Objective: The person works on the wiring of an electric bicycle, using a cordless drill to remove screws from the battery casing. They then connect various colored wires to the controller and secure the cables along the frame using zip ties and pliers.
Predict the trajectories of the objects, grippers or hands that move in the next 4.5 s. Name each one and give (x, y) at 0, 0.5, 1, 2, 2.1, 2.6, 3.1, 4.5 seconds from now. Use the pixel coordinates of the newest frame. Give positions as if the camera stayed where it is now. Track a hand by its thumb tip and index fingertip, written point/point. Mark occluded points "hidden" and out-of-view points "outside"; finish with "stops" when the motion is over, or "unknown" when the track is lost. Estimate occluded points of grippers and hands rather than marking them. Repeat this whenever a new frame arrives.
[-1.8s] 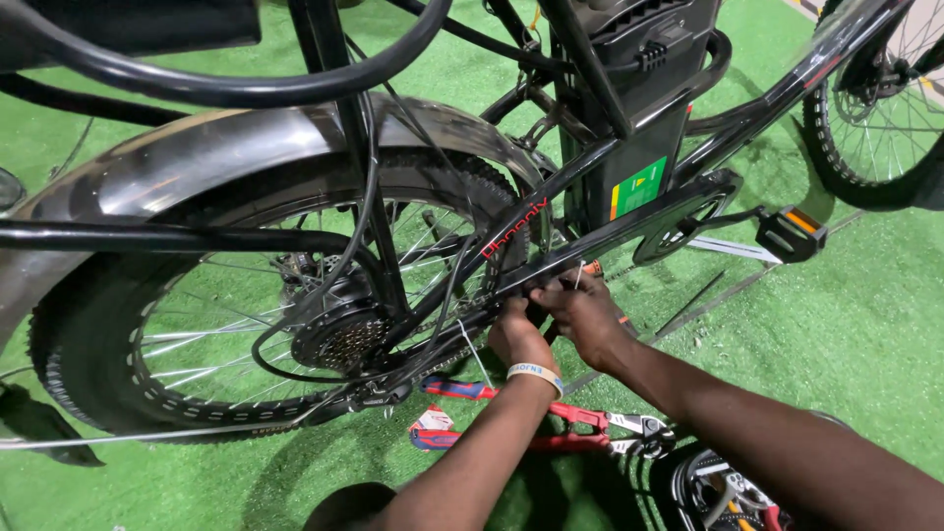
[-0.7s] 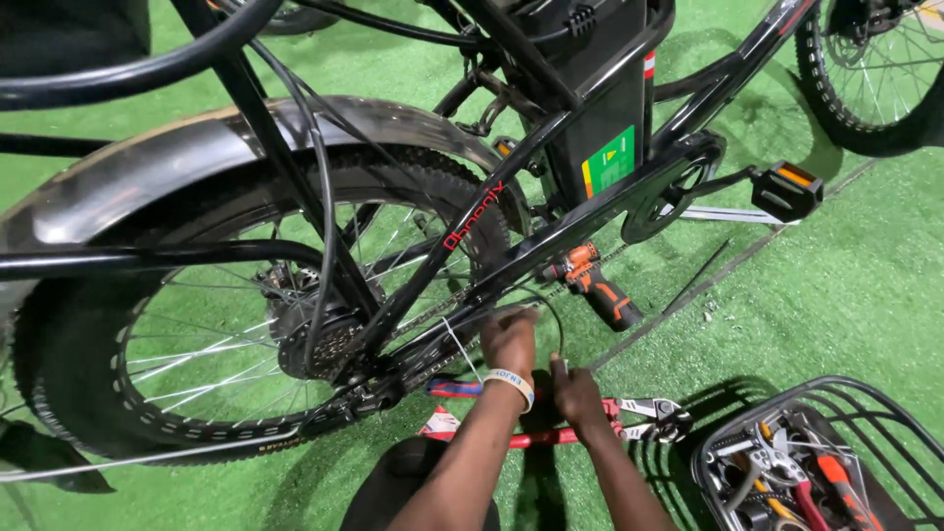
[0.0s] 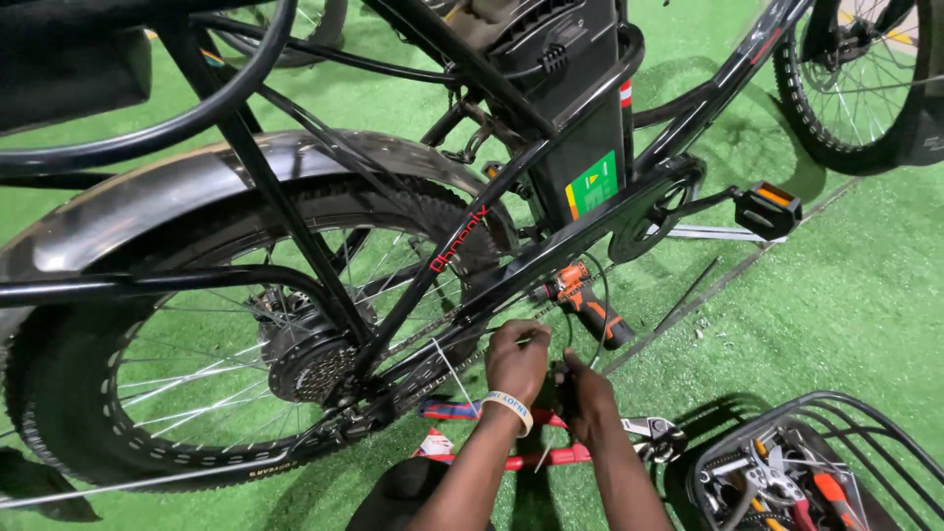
white zip tie: (546, 454) (556, 392) (568, 319) (618, 315) (630, 317) (636, 320) (648, 316) (623, 350)
long black cable with connector: (605, 295) (606, 278) (616, 282) (659, 272) (654, 277) (679, 276) (713, 272) (678, 283)
short black motor cable with plug: (509, 336) (518, 337) (522, 324) (526, 326) (528, 327) (531, 324) (541, 323) (537, 338)
left hand: (544, 330)/(540, 327) (540, 339)/(542, 334) (538, 321)/(541, 309) (545, 323)/(550, 320) (549, 326)/(551, 323) (550, 315)/(556, 321) (553, 346)/(548, 322) (560, 345)/(571, 335)
right hand: (567, 349)/(561, 368) (558, 334)/(581, 364) (559, 335)/(557, 338) (607, 325)/(602, 322) (615, 329)/(602, 321) (617, 338)/(612, 325) (623, 342)/(637, 336) (615, 345)/(601, 336)

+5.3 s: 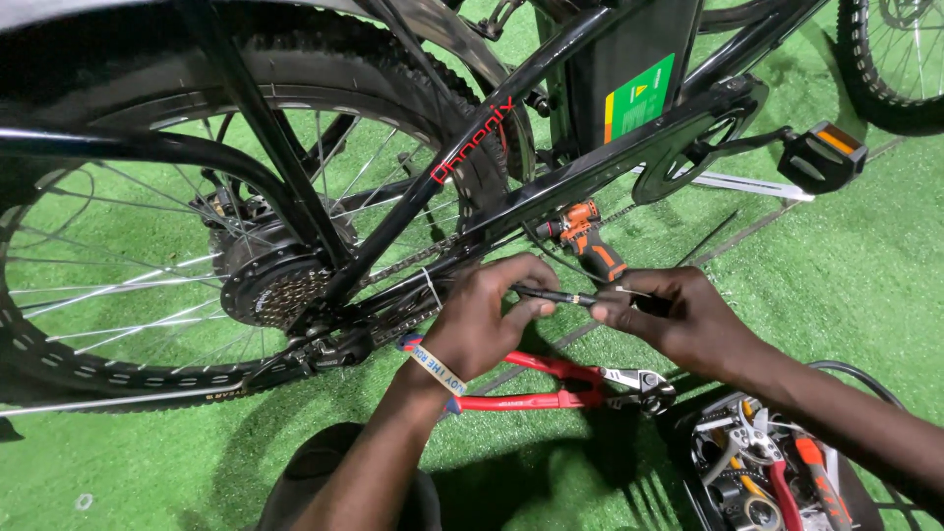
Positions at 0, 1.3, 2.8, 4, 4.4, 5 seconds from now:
white zip tie: (634, 292) (721, 270) (698, 279) (624, 315) (607, 315) (617, 305)
long black cable with connector: (649, 301) (710, 243) (688, 247) (698, 242) (681, 250) (661, 256)
short black motor cable with plug: (528, 291) (531, 296) (538, 299) (553, 305) (551, 314) (560, 311)
left hand: (547, 309)/(556, 291) (548, 305)/(554, 299) (550, 300)/(555, 301) (545, 306)/(548, 310) (543, 314)/(539, 328) (547, 312)/(549, 325)
right hand: (604, 318)/(606, 324) (603, 314)/(606, 304) (581, 316)/(591, 308) (592, 318)/(595, 317) (584, 326)/(587, 325) (590, 319)/(591, 322)

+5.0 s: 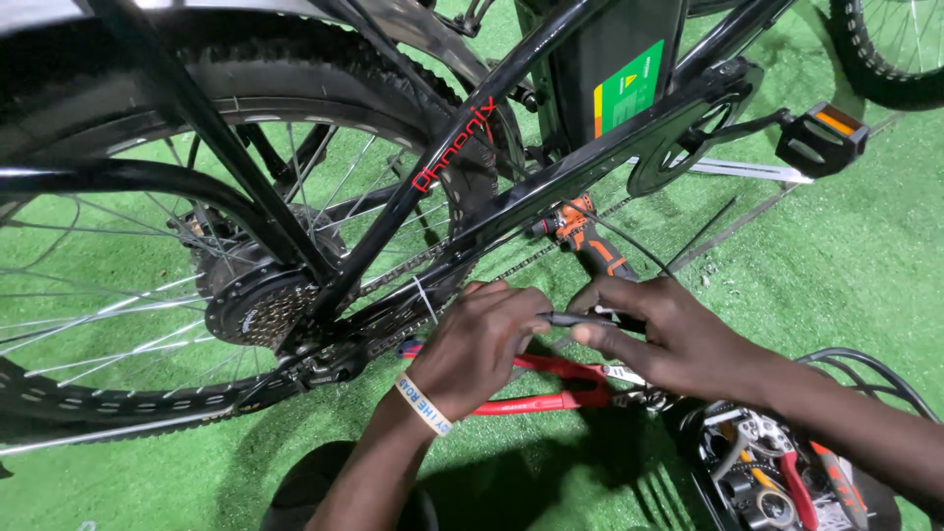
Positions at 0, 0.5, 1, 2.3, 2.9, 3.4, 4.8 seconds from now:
white zip tie: (605, 310) (600, 353) (678, 259) (582, 262) (605, 272) (700, 253) (644, 241)
long black cable with connector: (649, 255) (685, 261) (690, 256) (620, 214) (625, 217) (641, 280) (592, 259)
short black motor cable with plug: (547, 317) (546, 332) (543, 316) (510, 249) (514, 248) (494, 283) (515, 263)
left hand: (534, 320)/(537, 332) (506, 338)/(524, 344) (516, 327)/(532, 327) (495, 259)/(504, 270) (493, 255)/(516, 281) (484, 276)/(500, 287) (548, 270)/(552, 268)
right hand: (577, 326)/(579, 329) (610, 348)/(583, 333) (591, 323)/(584, 313) (604, 231)/(587, 234) (657, 281)/(635, 279) (704, 253)/(685, 256) (616, 236)/(616, 243)

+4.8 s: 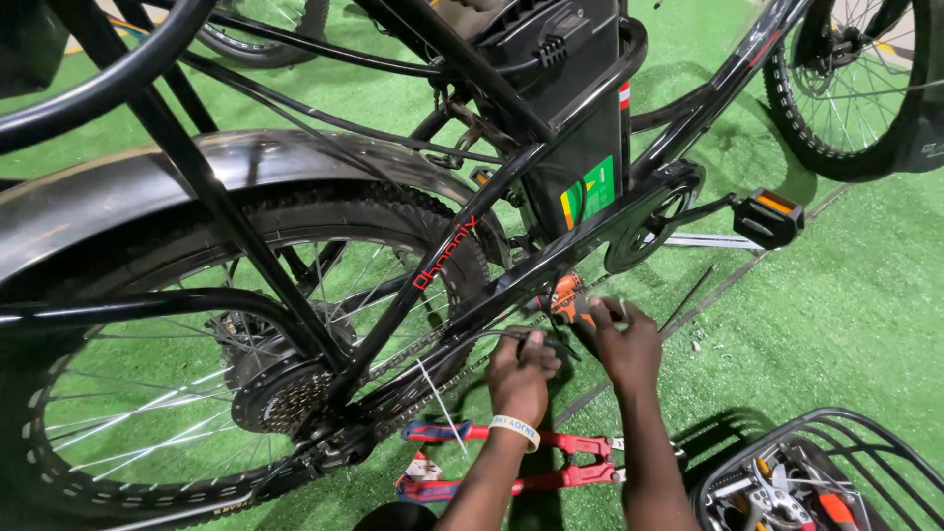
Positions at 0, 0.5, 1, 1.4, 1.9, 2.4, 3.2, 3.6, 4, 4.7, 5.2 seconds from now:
white zip tie: (619, 305) (582, 280) (556, 287) (569, 277) (651, 261) (571, 304) (577, 343) (560, 351) (531, 370) (503, 316) (513, 326)
long black cable with connector: (578, 324) (579, 336) (624, 135) (655, 77) (647, 107) (656, 107) (649, 115) stops
short black motor cable with plug: (509, 335) (506, 359) (497, 378) (496, 356) (483, 372) (484, 344) (488, 343) (477, 347) (471, 351) stops
left hand: (539, 338)/(543, 336) (538, 360)/(552, 353) (522, 370)/(516, 360) (518, 351)/(519, 329) (521, 329)/(523, 320) (491, 333)/(508, 336) (497, 345)/(492, 336) (496, 338)/(493, 332) (494, 339)/(491, 337) (491, 342)/(472, 325) (486, 331)/(494, 341)
right hand: (594, 303)/(597, 309) (561, 280)/(549, 287) (550, 287)/(549, 282) (559, 282)/(566, 271) (602, 250)/(599, 258) (536, 303)/(542, 308) (614, 341)/(593, 347) (597, 358)/(580, 357) (537, 361)/(520, 355) (491, 330)/(487, 333) (518, 329)/(519, 327)

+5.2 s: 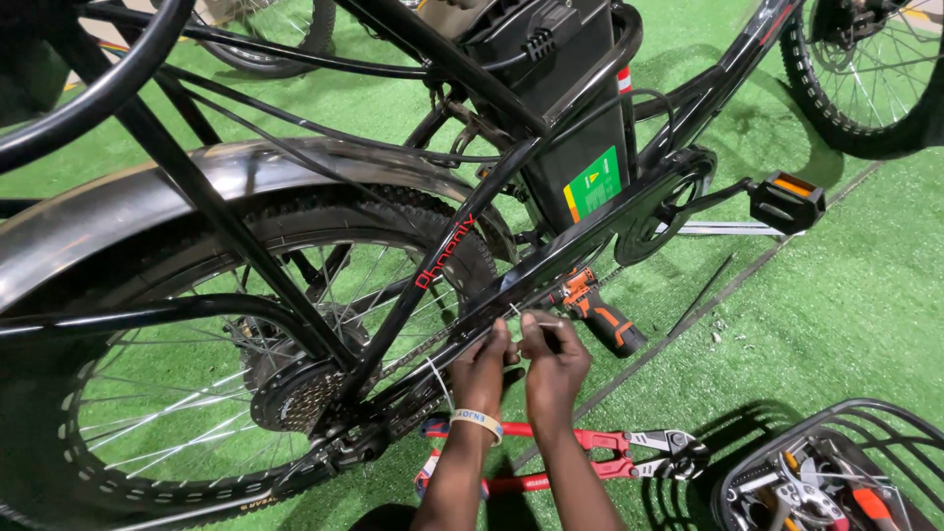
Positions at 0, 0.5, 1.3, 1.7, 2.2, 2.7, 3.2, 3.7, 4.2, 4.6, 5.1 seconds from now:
white zip tie: (524, 317) (509, 324) (521, 325) (525, 326) (512, 344) (522, 362) (518, 351) (514, 341) (515, 318) stops
long black cable with connector: (655, 93) (655, 93) (655, 93) (655, 93) (655, 93) (618, 162) (614, 165) (590, 187) stops
short black motor cable with plug: (479, 345) (478, 347) hidden hidden (483, 331) (496, 331) (496, 326) (494, 331) (492, 339) (489, 341) (484, 340)
left hand: (498, 323)/(506, 333) (510, 331)/(509, 326) (528, 333)/(529, 331) (518, 325)/(526, 330) (467, 344)/(506, 329) (504, 334)/(510, 329) (496, 337)/(508, 328) (497, 328)/(496, 330) (504, 325)/(502, 318) (506, 326)/(504, 319) (510, 331)/(507, 333)
right hand: (528, 319)/(529, 318) (522, 350)/(520, 339) (547, 333)/(552, 314) (549, 340)/(556, 329) (543, 347)/(555, 334) (517, 376)/(512, 362) (532, 360)/(520, 348) (523, 352)/(518, 344) (522, 308)/(522, 302) (523, 301)/(516, 295) (531, 335)/(527, 323)

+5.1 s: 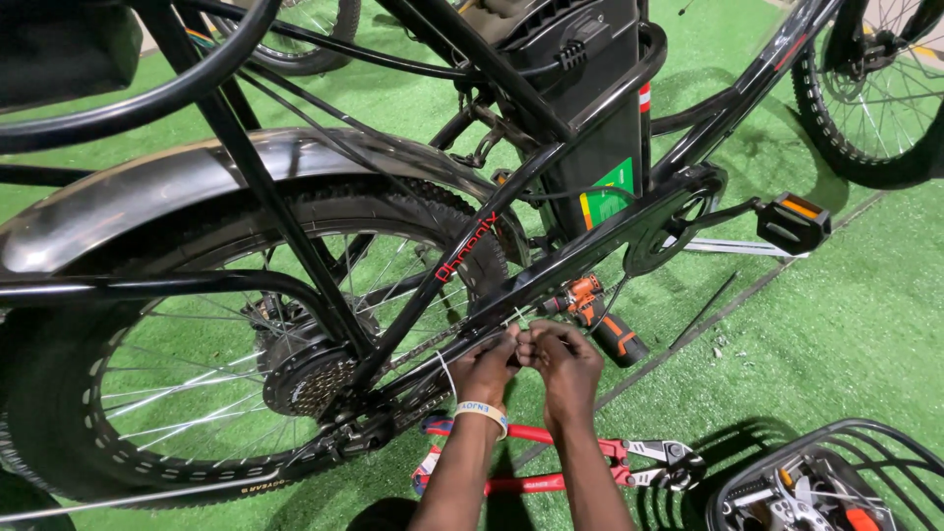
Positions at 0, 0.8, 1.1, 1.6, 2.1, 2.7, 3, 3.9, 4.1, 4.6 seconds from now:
white zip tie: (522, 319) (527, 319) (525, 320) (514, 327) (520, 327) (545, 369) (548, 365) (519, 356) (517, 340) hidden
long black cable with connector: (617, 190) (617, 190) (617, 190) (617, 190) (599, 252) (609, 214) stops
left hand: (516, 331)/(513, 334) (526, 344)/(516, 340) (525, 347)/(518, 342) (521, 353)/(512, 344) (516, 357)/(516, 350) (515, 329)/(514, 324) (518, 330)/(516, 322) (505, 331)/(508, 332) (506, 326)/(505, 327) (507, 321)/(506, 323)
right hand: (539, 336)/(535, 324) (535, 333)/(534, 322) (529, 332)/(531, 323) (536, 302)/(534, 299) (524, 339)/(525, 338) (560, 411)/(549, 404) (564, 401)/(554, 395) (532, 370)/(524, 367) (528, 330)/(521, 323) (523, 312)/(514, 299)

